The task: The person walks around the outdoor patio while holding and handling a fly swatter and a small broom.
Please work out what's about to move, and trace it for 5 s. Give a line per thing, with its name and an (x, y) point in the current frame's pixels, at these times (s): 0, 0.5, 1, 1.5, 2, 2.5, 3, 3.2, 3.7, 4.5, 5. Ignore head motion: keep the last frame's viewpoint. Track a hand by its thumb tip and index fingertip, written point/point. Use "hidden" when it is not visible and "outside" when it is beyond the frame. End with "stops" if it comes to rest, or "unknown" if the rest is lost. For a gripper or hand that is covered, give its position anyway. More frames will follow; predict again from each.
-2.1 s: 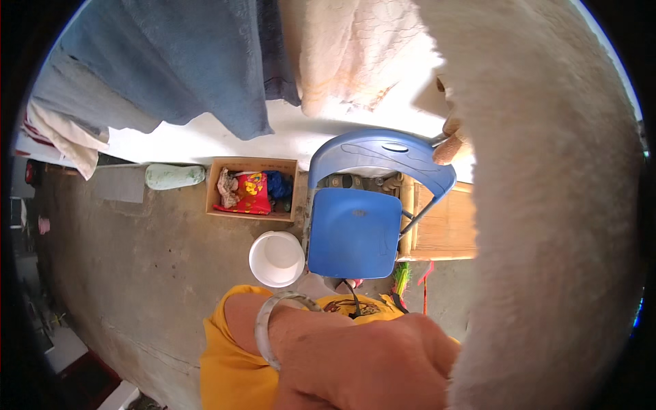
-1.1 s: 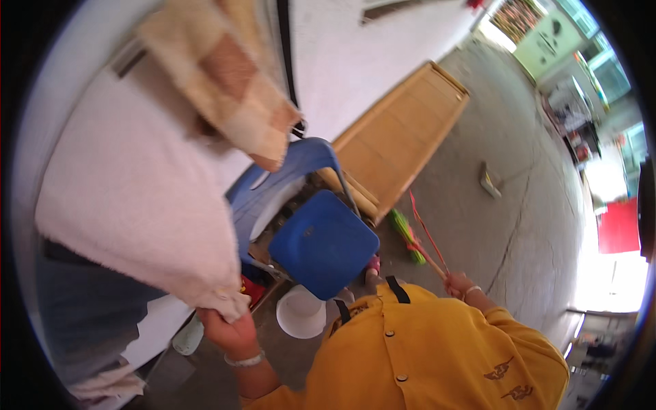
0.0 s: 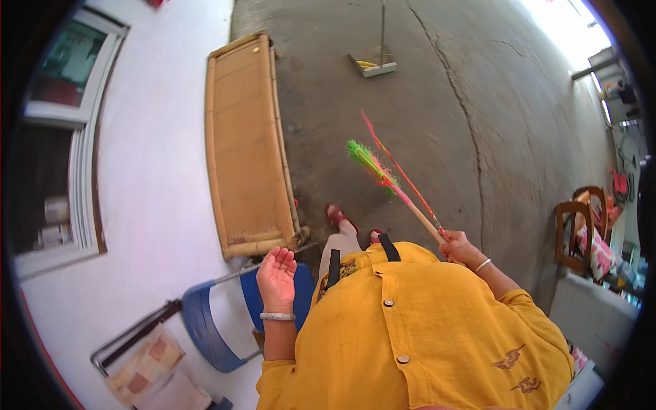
small broom with green bristles: (390, 182) (428, 165) (457, 151) (451, 97) (437, 77) (433, 69) (428, 68) (432, 65) (447, 62) (453, 55) (453, 52)
red fly swatter: (398, 167) (445, 157) (464, 144) (458, 85) (446, 50) (437, 41) (459, 29) (486, 29) (511, 56) (539, 46) (562, 69)
left hand: (272, 254)/(278, 248) (272, 157)/(281, 155) (342, 114)/(348, 116) (431, 117)/(432, 118) (430, 112)/(433, 99) (431, 92)/(432, 99) (425, 80)/(426, 85) (425, 73)/(425, 77) (432, 65)/(432, 68) (442, 57)/(441, 59) (445, 56)/(444, 58)
right hand: (442, 247)/(437, 234) (442, 231)/(443, 224) (460, 213)/(457, 207) (471, 147)/(465, 147) (448, 94)/(447, 98) (440, 85)/(437, 92) (458, 74)/(452, 71) (481, 88)/(475, 85) (509, 128)/(512, 120) (541, 115)/(546, 105) (555, 103)/(560, 98)

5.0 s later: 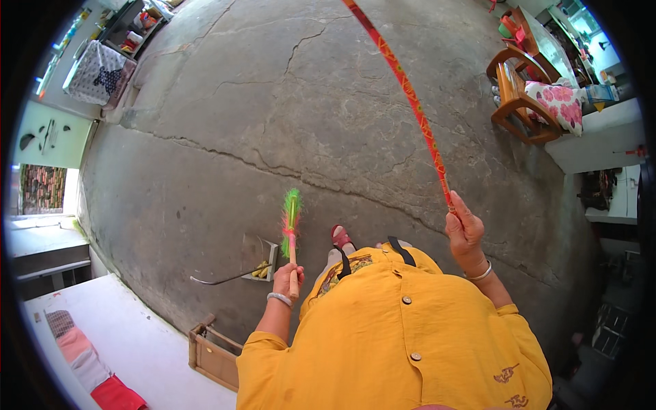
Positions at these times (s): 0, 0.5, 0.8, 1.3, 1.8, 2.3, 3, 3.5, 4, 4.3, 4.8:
small broom with green bristles: (291, 236) (307, 235) (306, 213) (290, 175) (279, 158) (287, 156) (280, 156) (276, 146) (277, 155) (280, 136) (279, 139)
red fly swatter: (408, 90) (430, 67) (441, 55) (425, 32) (392, 6) outside outside outside (350, 2) (342, 8) (327, 38)
left hand: (295, 262)/(297, 263) (299, 252)/(304, 253) (300, 233)/(304, 235) (293, 205)/(296, 206) (286, 183)/(290, 185) (290, 193)/(294, 195) (293, 192)/(294, 194) (280, 182)/(281, 183) (284, 190)/(288, 193) (284, 156)/(294, 160) (283, 153)/(291, 152)
right hand: (452, 215)/(453, 193) (464, 170)/(466, 148) (470, 143)/(472, 123) (457, 107)/(457, 87) (424, 66)/(422, 47) (412, 53)/(409, 37) (400, 36)/(397, 24) (378, 34)/(377, 24) (366, 32)/(366, 22) (356, 33)/(355, 24) (346, 56)/(346, 55)

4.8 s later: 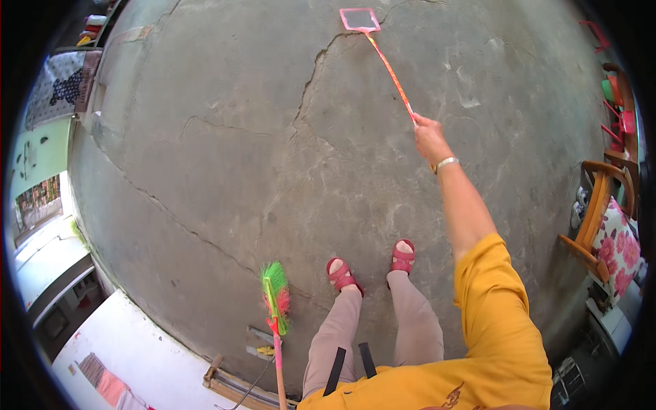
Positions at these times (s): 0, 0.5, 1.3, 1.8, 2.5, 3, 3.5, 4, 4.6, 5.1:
small broom with green bristles: (276, 325) (270, 332) (280, 350) (293, 346) (425, 269) (437, 262) (395, 278) (353, 316) (371, 317) (386, 298)
red fly swatter: (385, 63) (399, 188) (374, 290) (329, 305) (409, 237) (419, 255) (421, 254) (364, 308) (387, 313) (411, 297)
left hand: outside (290, 409)/outside (304, 396)/(305, 398) (314, 405)/(317, 408) (439, 403)/(444, 380) (270, 378)/(268, 369) (242, 400)/(240, 399) (239, 390)/(236, 393) (235, 388)/(230, 390) (232, 374)/(242, 376)
right hand: (416, 125)/(415, 115) (442, 305)/(441, 284) (452, 349)/(449, 342) (445, 359)/(448, 353) (440, 322)/(444, 322) (483, 315)/(480, 314) (481, 320)/(481, 314) (447, 382)/(447, 371) (460, 379)/(459, 376) (453, 387)/(459, 369)

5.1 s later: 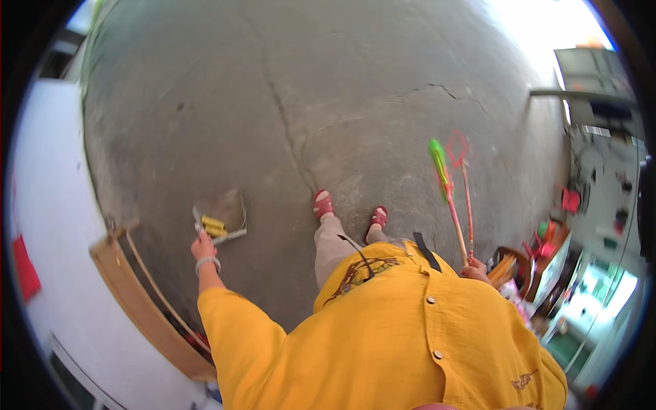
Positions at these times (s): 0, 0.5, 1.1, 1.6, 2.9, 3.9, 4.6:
small broom with green bristles: (449, 195) (452, 182) (478, 162) (500, 123) (476, 80) (473, 89) (490, 78)
red fly swatter: (467, 195) (454, 191) (484, 167) (507, 126) (474, 76) (465, 89) (484, 85)
long-handled metal dustpan: (220, 216) (278, 170) (376, 101) (373, 103) (381, 95) (378, 99) (378, 105)
left hand: (204, 226)/(212, 236) (231, 162)/(241, 183) (368, 67)/(364, 88) (402, 71)/(389, 79) (432, 83)/(419, 87) (424, 83)/(411, 87) (409, 76)/(400, 87)
right hand: (465, 268)/(465, 258) (443, 272)/(446, 261) (469, 238)/(468, 228) (497, 183)/(495, 177) (492, 154)/(487, 143) (481, 155)/(478, 146) (502, 161)/(496, 151)

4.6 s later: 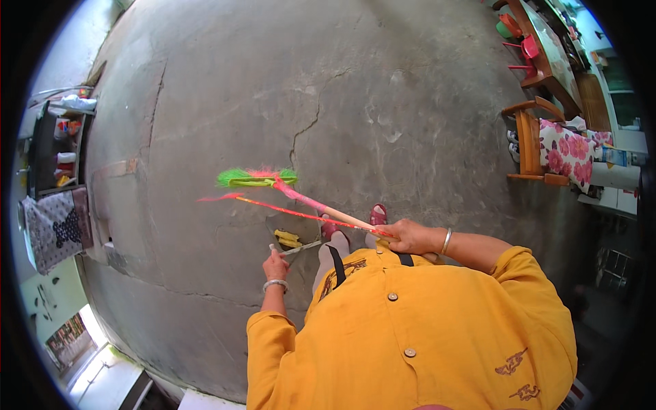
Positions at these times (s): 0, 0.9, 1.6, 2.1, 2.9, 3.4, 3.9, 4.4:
small broom with green bristles: (283, 188) (209, 211) (212, 226) (210, 200) (195, 137) (191, 101) (202, 84) (215, 46)
red fly swatter: (292, 212) (250, 256) (274, 61) (272, 5) outside outside outside outside
long-handled metal dustpan: (296, 233) (299, 185) (278, 159) (263, 152) (250, 87) (259, 67) (263, 53) (257, 26)
left hand: (274, 248)/(283, 255) (285, 201)/(288, 207) (219, 211)/(220, 210) (212, 185)/(217, 183) (199, 129)/(204, 128) (197, 97)/(200, 96) (210, 80)/(212, 79) (224, 46)/(229, 45)
right hand: (390, 244)/(378, 232) (361, 228)/(351, 219) (402, 115)/(392, 95) (391, 63)/(378, 46) outside outside outside outside

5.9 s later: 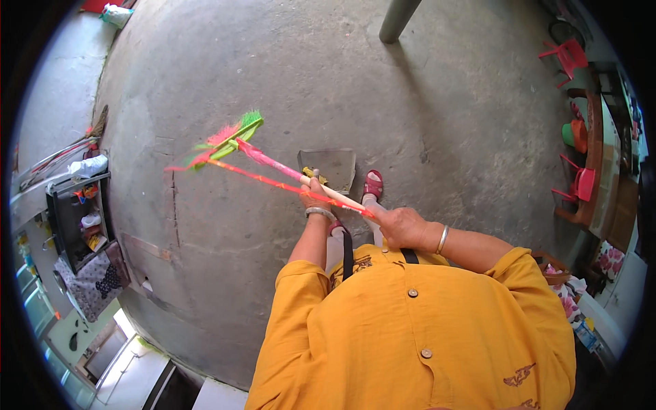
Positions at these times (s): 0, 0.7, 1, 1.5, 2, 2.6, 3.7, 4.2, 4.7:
small broom with green bristles: (254, 153) (325, 67) (323, 104) (337, 160) (344, 151) (238, 177) (234, 179) (237, 187) (226, 211)
red fly swatter: (272, 181) (315, 90) (317, 125) (337, 189) (338, 183) (249, 219) (319, 121) (423, 203) (424, 222)
long-handled metal dustpan: (327, 170) (330, 167) (331, 167) (331, 174) (320, 182) (325, 180) (307, 174) (310, 177) (296, 184)
left hand: (314, 177)/(319, 180) (317, 174)/(318, 180) (327, 172)/(326, 175) (310, 180)/(310, 181) (284, 193)/(290, 197) (273, 181)/(291, 189) (254, 166)/(257, 173) (243, 167)/(246, 174) (233, 199)/(234, 208)
right hand: (387, 232)/(376, 210) (386, 134)/(383, 124) (390, 171)/(386, 165) (436, 244)/(422, 229) (415, 253)/(405, 238) (361, 247)/(355, 238) (381, 213)/(380, 207) (418, 257)/(416, 254) (421, 268)/(421, 266)

